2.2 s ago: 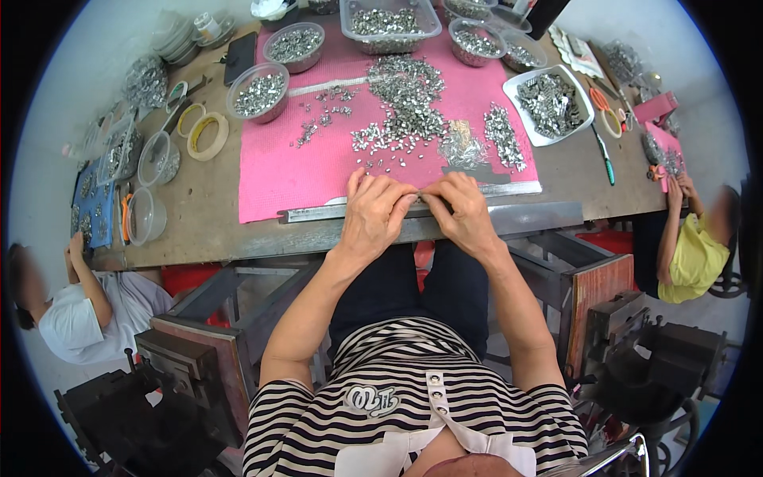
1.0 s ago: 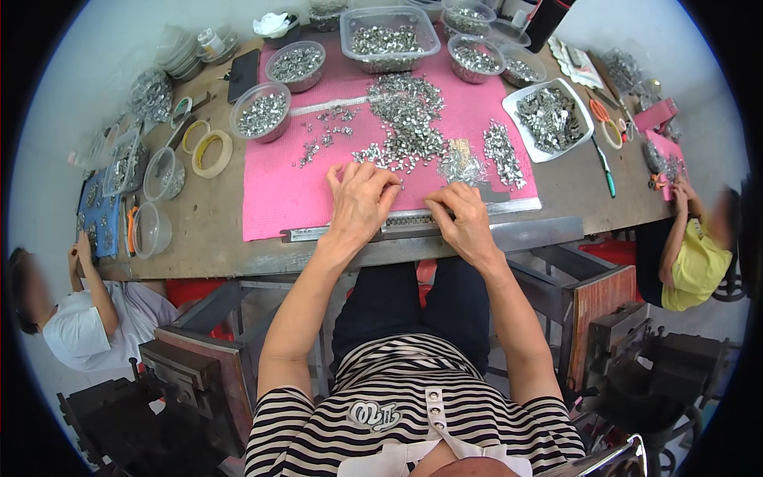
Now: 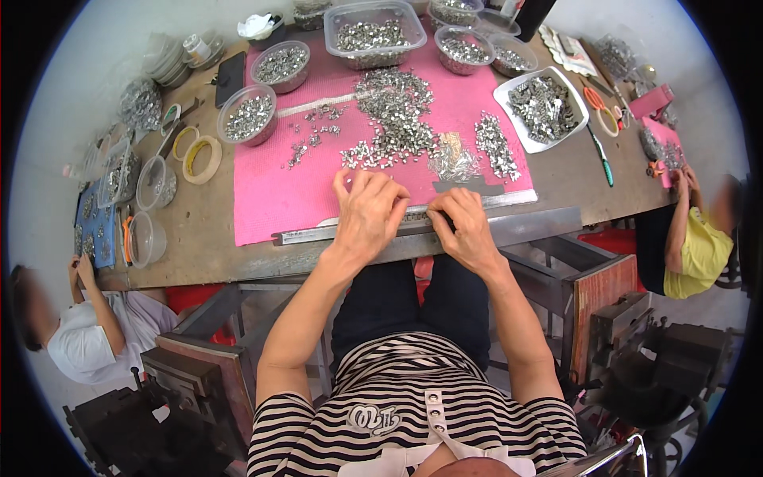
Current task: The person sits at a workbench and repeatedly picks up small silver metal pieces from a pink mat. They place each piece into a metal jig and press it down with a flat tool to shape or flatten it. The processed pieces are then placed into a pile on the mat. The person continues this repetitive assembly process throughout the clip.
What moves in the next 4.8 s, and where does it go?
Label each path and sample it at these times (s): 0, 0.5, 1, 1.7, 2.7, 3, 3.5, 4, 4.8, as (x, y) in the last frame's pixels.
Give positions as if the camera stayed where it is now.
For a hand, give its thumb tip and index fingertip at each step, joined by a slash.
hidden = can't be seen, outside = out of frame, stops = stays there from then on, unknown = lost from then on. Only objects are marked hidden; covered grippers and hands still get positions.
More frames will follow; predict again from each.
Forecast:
left hand: (403, 201)/(401, 196) (418, 217)/(417, 209) (404, 206)/(404, 178) (396, 184)/(394, 179) (426, 217)/(425, 211) (399, 197)/(400, 191) (403, 183)/(399, 178) (381, 217)/(378, 213) (376, 188)/(375, 182)
right hand: (432, 213)/(433, 211) (437, 208)/(438, 206) (428, 200)/(417, 182) (420, 178)/(424, 174) (443, 215)/(445, 193) (439, 210)/(444, 188) (428, 187)/(430, 179) (414, 180)/(417, 177) (410, 173)/(414, 168)

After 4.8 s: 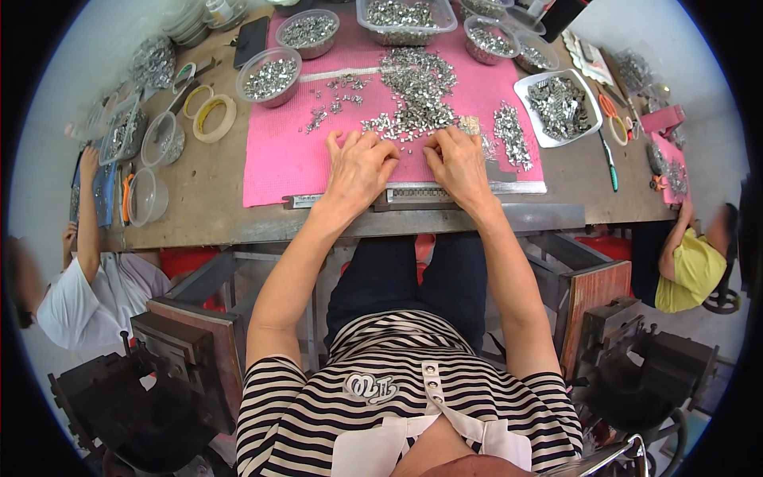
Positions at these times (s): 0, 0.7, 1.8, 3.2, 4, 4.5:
flat silver metal slide strip of the jig: (341, 199) (341, 199) (341, 199) (334, 197) (434, 199) (422, 198)
left hand: (392, 161)/(391, 155) (390, 174)/(387, 170) (388, 190)/(388, 184) (354, 202)/(338, 182) (442, 200)/(439, 180) (425, 210)/(429, 194)
right hand: (426, 151)/(431, 147) (416, 187)/(418, 184) (413, 194)/(410, 185) (482, 183)/(480, 177) (494, 190)/(493, 180) (472, 218)/(473, 208)

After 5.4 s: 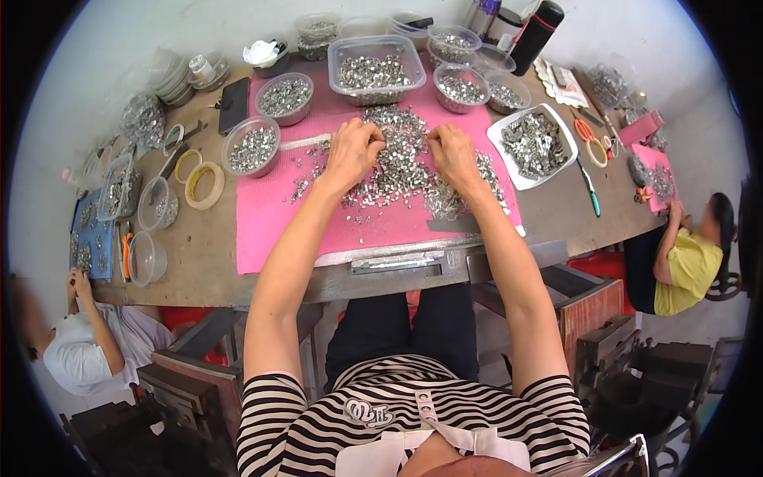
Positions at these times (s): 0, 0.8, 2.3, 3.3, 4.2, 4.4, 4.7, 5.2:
left hand: (380, 144)/(377, 139) (400, 229)/(398, 226) (418, 253)/(418, 250) (404, 269)/(412, 236) (405, 242)/(409, 220) (390, 165)/(391, 152) (380, 138)/(375, 132) (377, 127)/(371, 123)
right hand: (430, 142)/(430, 139) (428, 225)/(429, 219) (444, 234)/(446, 230) (426, 257)/(427, 252) (435, 239)/(433, 226) (442, 165)/(441, 158) (432, 140)/(438, 139) (437, 252)/(441, 250)

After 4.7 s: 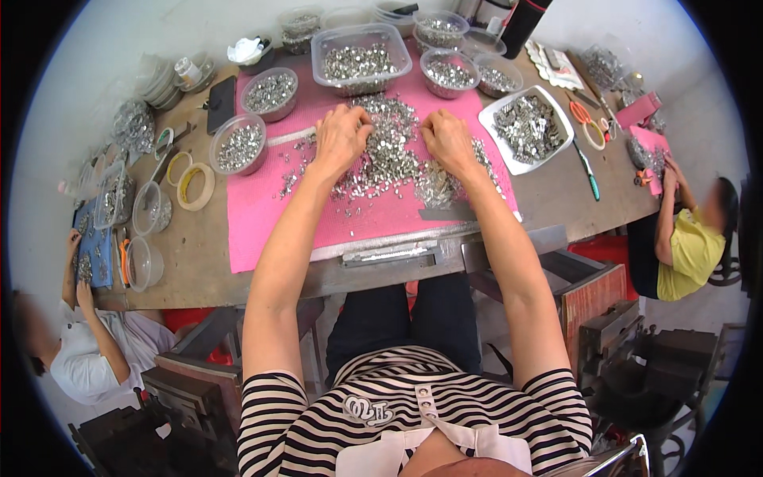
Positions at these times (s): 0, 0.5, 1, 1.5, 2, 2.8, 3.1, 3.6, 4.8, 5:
left hand: (368, 128)/(363, 123) (364, 117)/(358, 114) (367, 131)/(365, 126) (396, 217)/(403, 215) (397, 218)/(397, 213) (402, 247)/(401, 243) (404, 251)/(404, 245) (403, 247)/(402, 239) (380, 220)/(380, 212) (388, 232)/(384, 227)
right hand: (422, 128)/(428, 126) (430, 242)/(434, 240) (427, 245)/(431, 243) (427, 202)/(424, 197) (432, 204)/(430, 200) (434, 229)/(436, 225) (427, 242)/(429, 238) (423, 245)/(426, 241) (417, 199)/(421, 199) (415, 203)/(419, 201)

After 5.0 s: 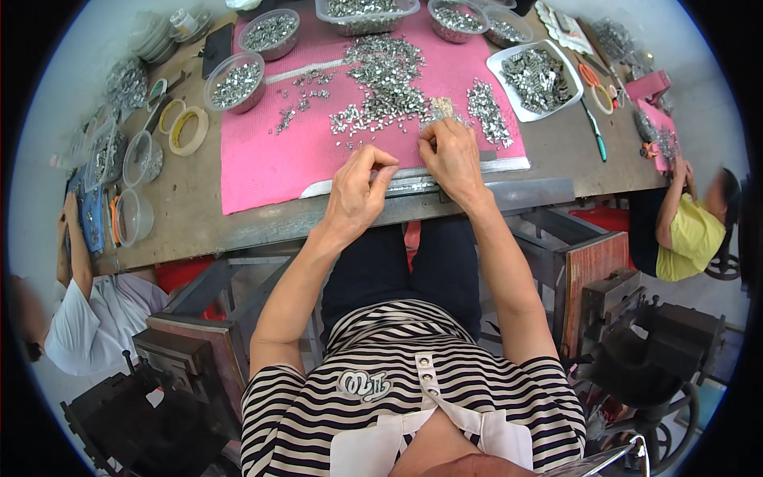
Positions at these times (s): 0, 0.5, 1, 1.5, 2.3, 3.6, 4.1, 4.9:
left hand: (392, 167)/(388, 162) (404, 184)/(403, 178) (402, 182)/(401, 176) (406, 183)/(404, 176) (411, 184)/(408, 180) (413, 189)/(412, 184) (381, 184)/(380, 173) (350, 151)/(348, 147)
right hand: (420, 142)/(424, 140) (426, 161)/(429, 158) (424, 183)/(429, 179) (426, 187)/(425, 181) (439, 176)/(435, 171) (430, 169)/(427, 164) (363, 143)/(368, 139) (399, 154)/(403, 151)

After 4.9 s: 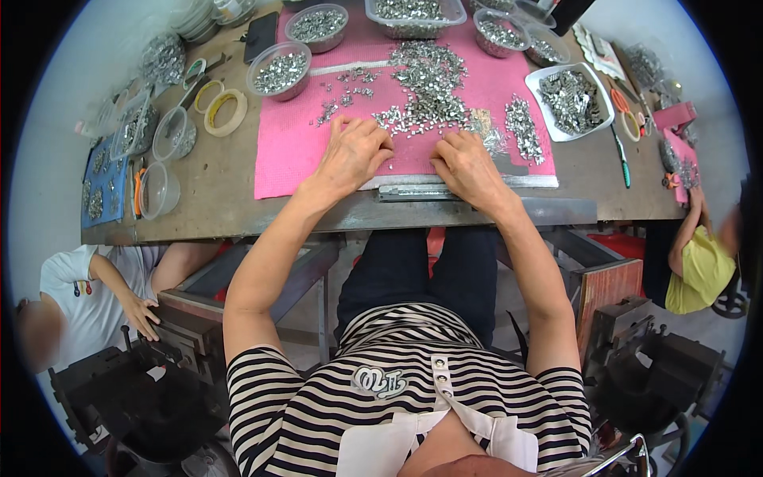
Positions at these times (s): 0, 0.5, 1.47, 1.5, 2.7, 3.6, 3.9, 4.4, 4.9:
left hand: (388, 151)/(386, 147) (390, 152)/(390, 147) (402, 194)/(401, 187) (403, 195)/(401, 188) (341, 117)/(344, 113) (396, 157)/(393, 151) (404, 159)/(398, 156) (369, 159)/(367, 158) (393, 180)/(393, 178)
right hand: (435, 160)/(440, 157) (426, 185)/(430, 179) (424, 182)/(421, 175) (423, 177)/(420, 170) (421, 192)/(423, 187) (420, 152)/(421, 147) (437, 156)/(440, 153) (421, 152)/(423, 149) (439, 158)/(440, 155)

